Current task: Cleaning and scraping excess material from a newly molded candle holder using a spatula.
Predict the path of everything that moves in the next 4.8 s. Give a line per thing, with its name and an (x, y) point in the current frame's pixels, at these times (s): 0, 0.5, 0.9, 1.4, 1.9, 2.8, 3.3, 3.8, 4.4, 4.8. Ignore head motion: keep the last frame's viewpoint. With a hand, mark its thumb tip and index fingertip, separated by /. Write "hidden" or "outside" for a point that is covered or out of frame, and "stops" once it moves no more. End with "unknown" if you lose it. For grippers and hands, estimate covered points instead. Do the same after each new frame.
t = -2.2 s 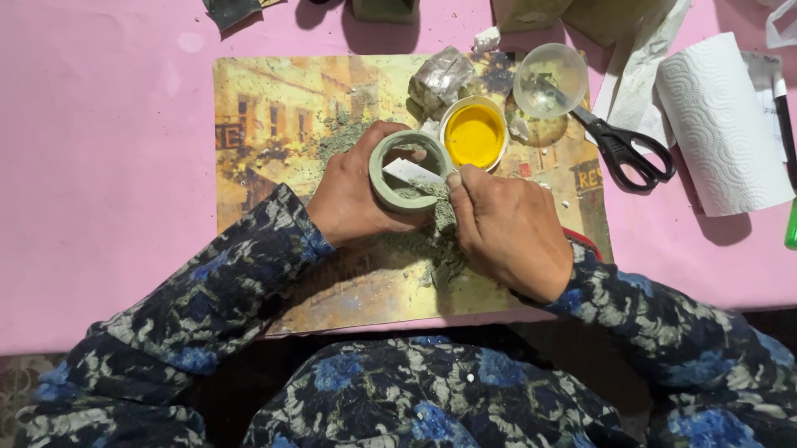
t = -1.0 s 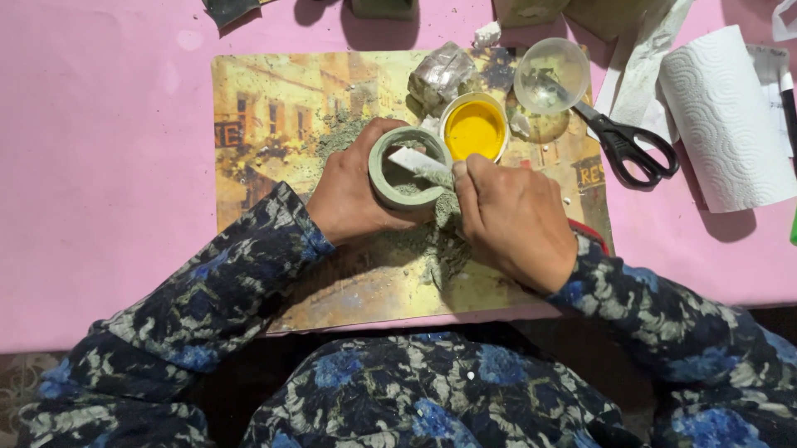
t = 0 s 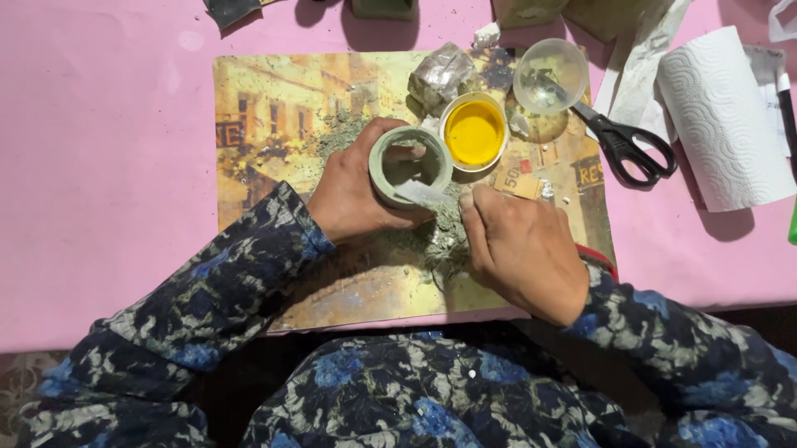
red-handled scraper knife: (438, 200) (438, 177) (454, 166) (436, 206) (427, 186) (434, 167) (429, 175) (436, 171) (431, 179) (432, 172)
right hand: (465, 202)/(484, 220) (464, 184)/(480, 199) (481, 168)/(496, 190) (459, 202)/(477, 222) (450, 192)/(462, 206) (457, 170)/(474, 190) (453, 179)/(469, 198) (459, 174)/(477, 193) (453, 183)/(472, 199) (454, 174)/(473, 195)

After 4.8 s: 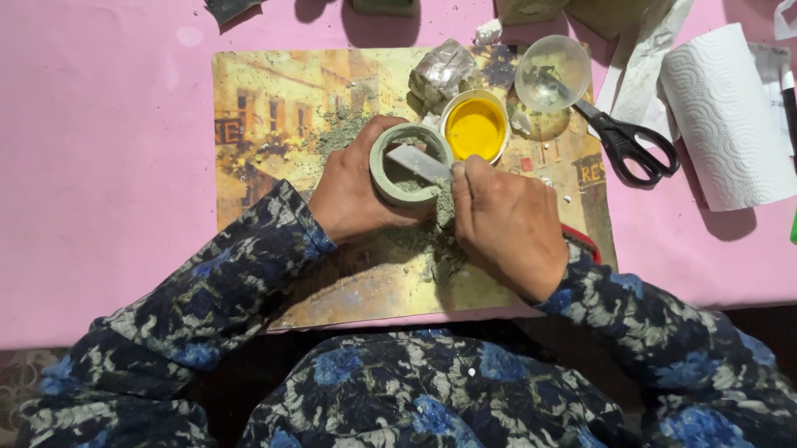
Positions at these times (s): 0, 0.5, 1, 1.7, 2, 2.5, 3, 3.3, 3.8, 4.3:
green cylindrical candle holder: (411, 165) (410, 165) (411, 165) (412, 166) (411, 165) (407, 160) (386, 131) (387, 122) (385, 115) (380, 130)
red-handled scraper knife: (433, 169) (429, 192) (428, 177) (433, 180) (437, 190) (500, 133) (513, 120) (497, 159) (482, 153) (488, 148)
left hand: (429, 215)/(408, 125) (426, 214)/(407, 123) (424, 214)/(408, 127) (427, 215)/(409, 126) (430, 214)/(412, 127) (429, 206)/(414, 128) (396, 110)/(397, 95) (408, 130)/(394, 82) (405, 152)/(383, 73) (385, 189)/(398, 92)
right hand: (455, 171)/(474, 192) (448, 192)/(468, 210) (450, 182)/(464, 196) (453, 185)/(471, 199) (458, 195)/(479, 213) (521, 137)/(530, 157) (533, 121)/(542, 143) (514, 153)/(521, 168) (502, 150)/(511, 166) (506, 145)/(514, 158)

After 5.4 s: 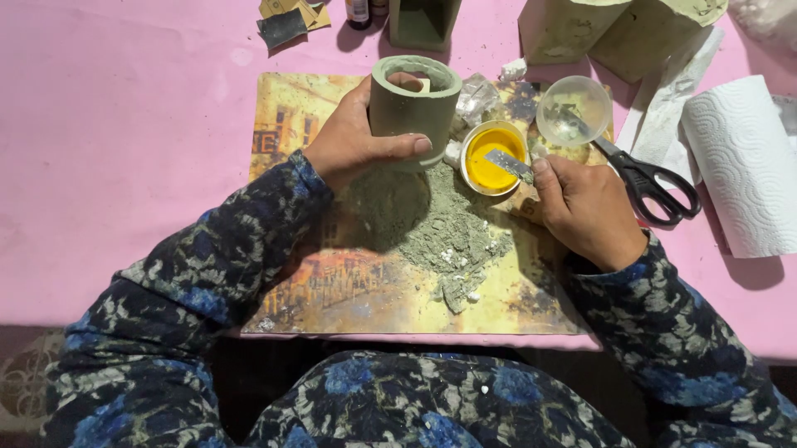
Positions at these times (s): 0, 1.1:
green cylindrical candle holder: (412, 112) (437, 163)
red-handled scraper knife: (521, 169) (473, 143)
left hand: (423, 148)/(416, 86) (455, 216)/(450, 128)
right hand: (537, 165)/(543, 184) (491, 139)/(501, 155)

